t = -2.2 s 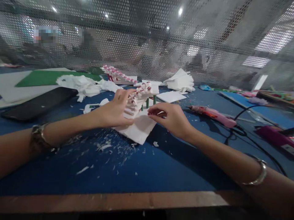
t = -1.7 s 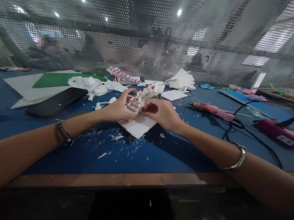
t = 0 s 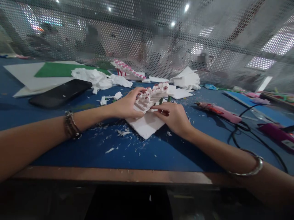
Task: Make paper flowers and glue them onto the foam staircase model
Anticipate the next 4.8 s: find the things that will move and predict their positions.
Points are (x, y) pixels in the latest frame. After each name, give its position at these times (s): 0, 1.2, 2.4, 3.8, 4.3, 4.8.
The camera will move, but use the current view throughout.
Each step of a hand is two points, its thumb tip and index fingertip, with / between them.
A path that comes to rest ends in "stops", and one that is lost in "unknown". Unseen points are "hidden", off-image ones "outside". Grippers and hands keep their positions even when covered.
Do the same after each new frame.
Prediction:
foam staircase model with green pillars on a white base: (148, 110) (150, 111) (149, 111) (152, 110) (148, 116) (150, 120)
right hand: (155, 112)/(150, 110) (157, 116)/(150, 114) (159, 116)/(148, 111) (176, 108)/(167, 103) (166, 110)/(162, 112) (165, 113)/(160, 108)

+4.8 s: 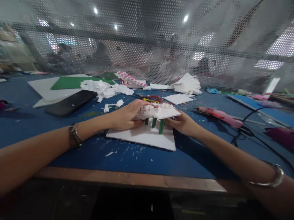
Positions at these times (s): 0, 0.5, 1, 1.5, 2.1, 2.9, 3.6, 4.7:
foam staircase model with green pillars on a white base: (148, 125) (148, 125) (150, 121) (148, 115) (148, 117) stops
left hand: (143, 123)/(152, 107) (140, 123)/(151, 106) (134, 123)/(144, 104) (139, 119)/(143, 100) (140, 120)/(144, 102) (140, 122)/(145, 102) stops
right hand: (161, 118)/(158, 113) (162, 119)/(158, 115) (167, 114)/(166, 113) (160, 121)/(153, 120) (157, 122)/(149, 119) (158, 127)/(146, 120) (160, 126)/(150, 118) (160, 127)/(151, 122)

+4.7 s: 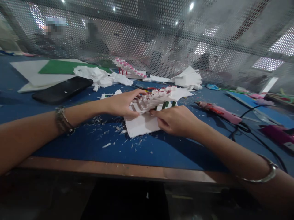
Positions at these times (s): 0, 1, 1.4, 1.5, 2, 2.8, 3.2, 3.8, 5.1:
foam staircase model with green pillars on a white base: (148, 111) (155, 100) (151, 108) (149, 109) (150, 109) (152, 106) (151, 106) (139, 112) (139, 112)
piece of white tissue paper: hidden hidden hidden hidden hidden hidden hidden (125, 79) (138, 80)
left hand: (140, 114)/(146, 94) (131, 99)/(141, 85) (134, 105)/(141, 89) (134, 107)/(141, 90) (134, 104)/(143, 113) (137, 108)/(139, 110) (140, 108)/(139, 110) (119, 81)/(117, 83) (135, 89)/(140, 68)
right hand: (161, 120)/(152, 115) (185, 103)/(175, 108) (178, 103)/(176, 111) (175, 106)/(173, 113) (169, 115)/(165, 120) (164, 118)/(162, 120) (166, 117)/(163, 120) (172, 102)/(177, 109) (172, 97)/(169, 94)

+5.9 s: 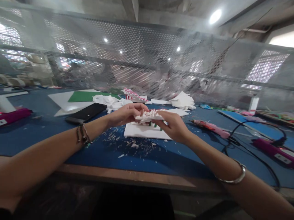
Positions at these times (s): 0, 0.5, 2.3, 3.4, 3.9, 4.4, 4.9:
piece of white tissue paper: (149, 117) (162, 114) (157, 117) (145, 124) (150, 115) (151, 119) (155, 112)
left hand: (142, 116)/(147, 112) (152, 120)/(155, 105) (113, 102)/(111, 94) (150, 124)/(149, 122) (142, 111)/(143, 109) (146, 114)/(148, 113) (147, 115)/(149, 118)
right hand: (154, 119)/(153, 125) (160, 117)/(165, 126) (161, 118)/(164, 127) (157, 113)/(158, 116) (166, 105)/(168, 107) (158, 112)/(159, 113) (167, 104)/(168, 106)

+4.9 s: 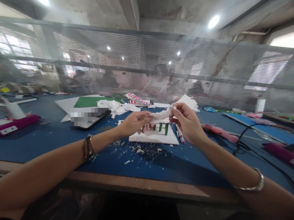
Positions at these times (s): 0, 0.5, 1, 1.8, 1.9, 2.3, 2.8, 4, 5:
piece of white tissue paper: (160, 117) (166, 119) (153, 133) (156, 135) (156, 135) (151, 134) stops
left hand: (152, 119)/(154, 122) (142, 109)/(141, 108) (153, 125)/(155, 125) (156, 122)/(157, 125) (155, 121)/(157, 124) (154, 119)/(153, 126) (156, 123)/(152, 128) (155, 123)/(147, 126) (156, 126)/(153, 129)
right hand: (172, 108)/(173, 111) (183, 105)/(181, 112) (155, 127)/(157, 129) (158, 127)/(160, 126) (159, 128)/(158, 126) (157, 128)/(154, 128) (157, 126)/(157, 124) (156, 125)/(158, 134) (160, 130)/(152, 125)

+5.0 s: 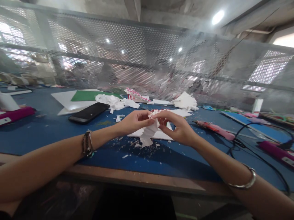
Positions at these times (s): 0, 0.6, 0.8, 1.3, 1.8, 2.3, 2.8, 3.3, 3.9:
piece of white tissue paper: (149, 131) (147, 130) (145, 136) (143, 138) (143, 134) (157, 114) (148, 124) (154, 116) (156, 117)
left hand: (156, 122)/(152, 124) (155, 120)/(154, 125) (155, 124)/(155, 126) (156, 124)/(157, 120) (158, 129)/(156, 129) (150, 112)/(145, 118) (155, 119)/(157, 119) (154, 118)/(153, 121) (154, 115)/(152, 122)
right hand: (159, 125)/(152, 120) (157, 129)/(154, 131) (156, 131)/(152, 132) (156, 126)/(156, 130) (157, 126)/(155, 126) (175, 111)/(172, 110) (158, 123)/(157, 125) (157, 126)/(156, 121) (157, 125)/(157, 121)

